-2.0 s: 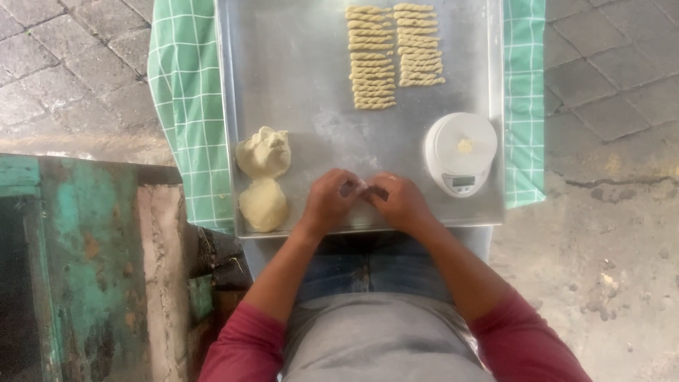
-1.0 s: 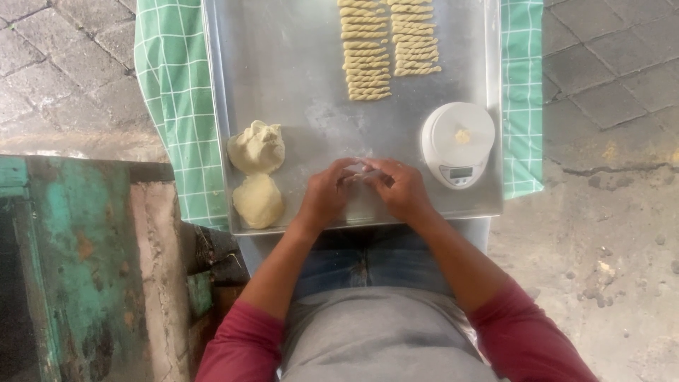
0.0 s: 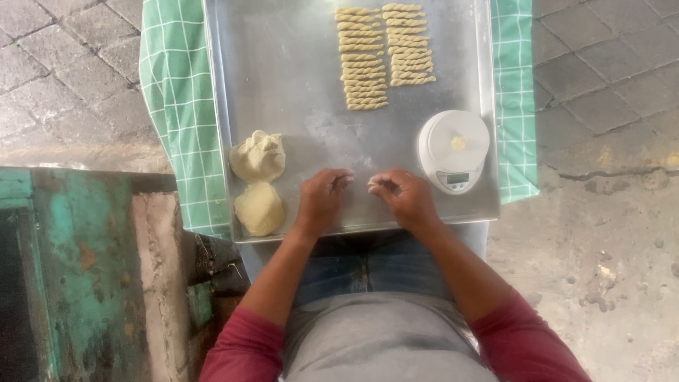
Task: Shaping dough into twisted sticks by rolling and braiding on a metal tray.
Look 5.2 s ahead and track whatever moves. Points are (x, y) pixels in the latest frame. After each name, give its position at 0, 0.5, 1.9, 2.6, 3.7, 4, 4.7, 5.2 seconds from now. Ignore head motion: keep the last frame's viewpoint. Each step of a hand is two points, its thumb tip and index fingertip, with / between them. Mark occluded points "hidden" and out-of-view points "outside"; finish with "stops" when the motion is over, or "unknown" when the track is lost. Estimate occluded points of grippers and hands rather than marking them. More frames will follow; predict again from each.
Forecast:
small piece of dough: (457, 143) (457, 143) (344, 176) (348, 177) (352, 164) (353, 161) hidden hidden
left hand: (347, 174)/(350, 173) (351, 177)/(349, 176) (353, 186)/(345, 164) (351, 183)/(351, 168) (348, 183)/(342, 176) (351, 190)/(320, 153) (237, 98)/(200, 81) (230, 96)/(206, 79)
right hand: (370, 185)/(375, 182) (466, 142)/(469, 141) (346, 175)/(345, 168) (348, 173)/(345, 180) (345, 180)/(341, 167) (348, 166)/(348, 151) (319, 165)/(316, 134) (272, 93)/(264, 62)

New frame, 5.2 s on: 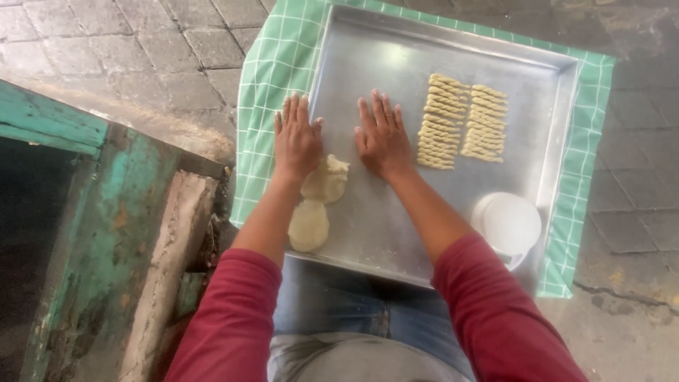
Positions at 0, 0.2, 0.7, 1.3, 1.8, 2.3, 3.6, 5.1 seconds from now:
small piece of dough: hidden hidden hidden hidden hidden hidden (390, 134) (377, 111)
right hand: (357, 129)/(360, 100) (366, 168)/(371, 136) (349, 136)/(358, 105) (361, 164)/(367, 132) (365, 191)/(370, 161) (353, 154)/(362, 123) (366, 64)/(366, 52) (350, 88)/(359, 69)

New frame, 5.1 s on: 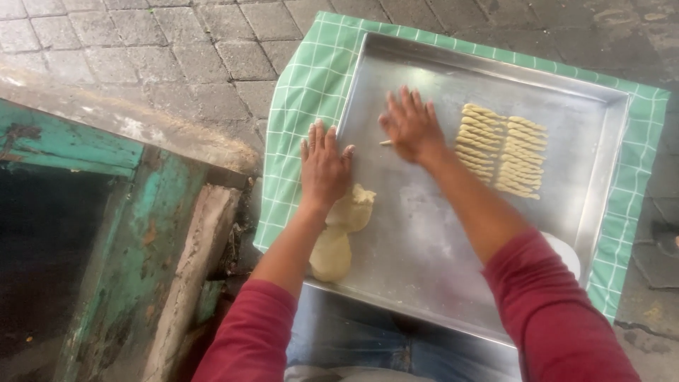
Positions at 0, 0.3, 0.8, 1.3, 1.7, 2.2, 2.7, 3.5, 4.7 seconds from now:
left hand: (351, 146)/(334, 130) (349, 148)/(333, 129) (352, 147)/(335, 129) (351, 144)/(335, 128) (351, 145)/(334, 129) (350, 145)/(334, 129) (351, 146)/(334, 130) (349, 145)/(334, 129) (400, 190)/(399, 165)
right hand: (380, 118)/(389, 96) (366, 105)/(383, 72) (370, 141)/(388, 108) (364, 125)/(387, 91) (365, 119)/(382, 86) (363, 132)/(386, 97) (367, 146)/(379, 114) (358, 109)/(372, 78) (405, 184)/(404, 158)

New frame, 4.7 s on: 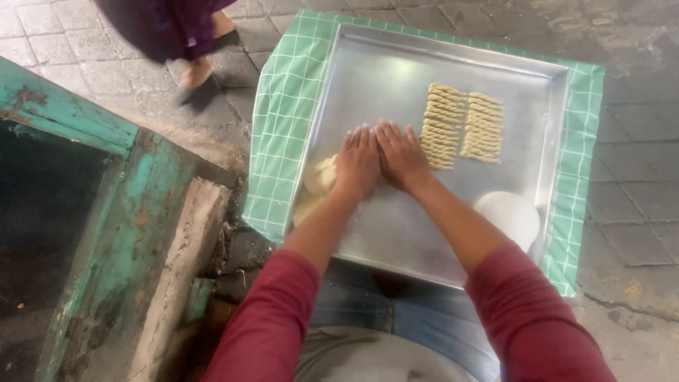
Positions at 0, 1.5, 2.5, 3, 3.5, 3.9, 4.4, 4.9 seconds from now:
left hand: (373, 156)/(371, 134) (385, 235)/(383, 201) (387, 241)/(379, 208) (384, 240)/(377, 206) (392, 231)/(390, 202) (392, 239)/(388, 208) (391, 236)/(386, 207) (390, 231)/(383, 202)
right hand: (378, 152)/(376, 129) (406, 228)/(405, 201) (396, 237)/(406, 206) (401, 234)/(414, 204) (397, 225)/(401, 199) (403, 233)/(407, 207) (406, 232)/(412, 208) (409, 232)/(419, 207)

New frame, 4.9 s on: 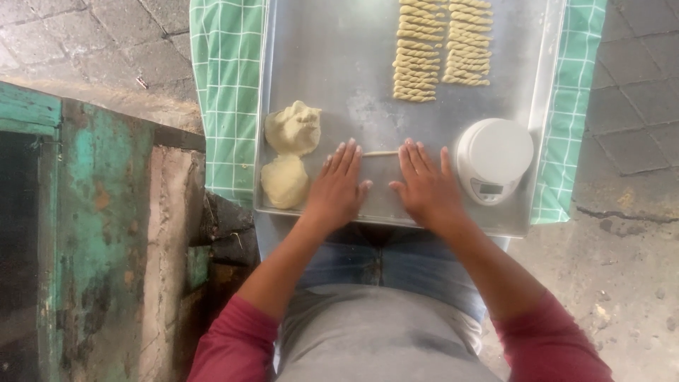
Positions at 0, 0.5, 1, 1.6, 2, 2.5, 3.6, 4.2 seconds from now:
left hand: (369, 183)/(359, 151) (378, 198)/(371, 163) (376, 187)/(372, 154) (373, 185)/(369, 152) (374, 185)/(369, 153) (366, 200)/(358, 169) (386, 198)/(378, 167) (347, 181)/(344, 160)
right hand: (392, 181)/(401, 150) (382, 182)/(384, 152) (382, 183)/(382, 151) (385, 175)/(391, 143) (389, 175)/(398, 145) (373, 193)/(380, 162) (396, 191)/(397, 163) (418, 169)/(417, 148)

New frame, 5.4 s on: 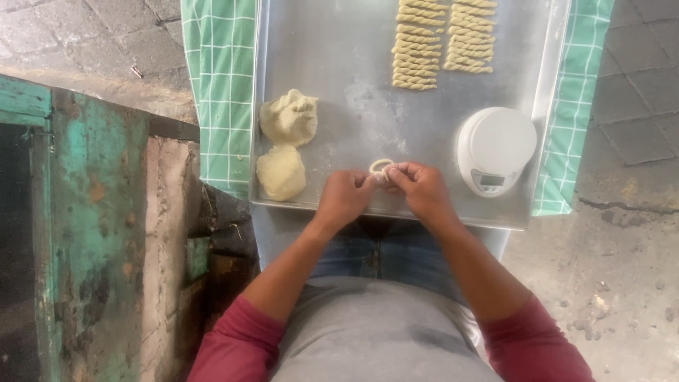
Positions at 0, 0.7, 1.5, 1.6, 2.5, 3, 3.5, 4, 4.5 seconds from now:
small piece of dough: (381, 169) (392, 178) (395, 169) (396, 170) (396, 168) (393, 165) stops
left hand: (372, 176)/(374, 192) (385, 164)/(387, 162) (384, 173)/(383, 165) (383, 177)/(382, 171) (382, 168)/(380, 169) (376, 167)/(377, 165) (372, 167)/(372, 168) (368, 169)/(371, 167) (367, 171)/(369, 170)
right hand: (390, 171)/(386, 171) (406, 181)/(403, 175) (407, 171)/(410, 167) (408, 170)/(411, 166) stops

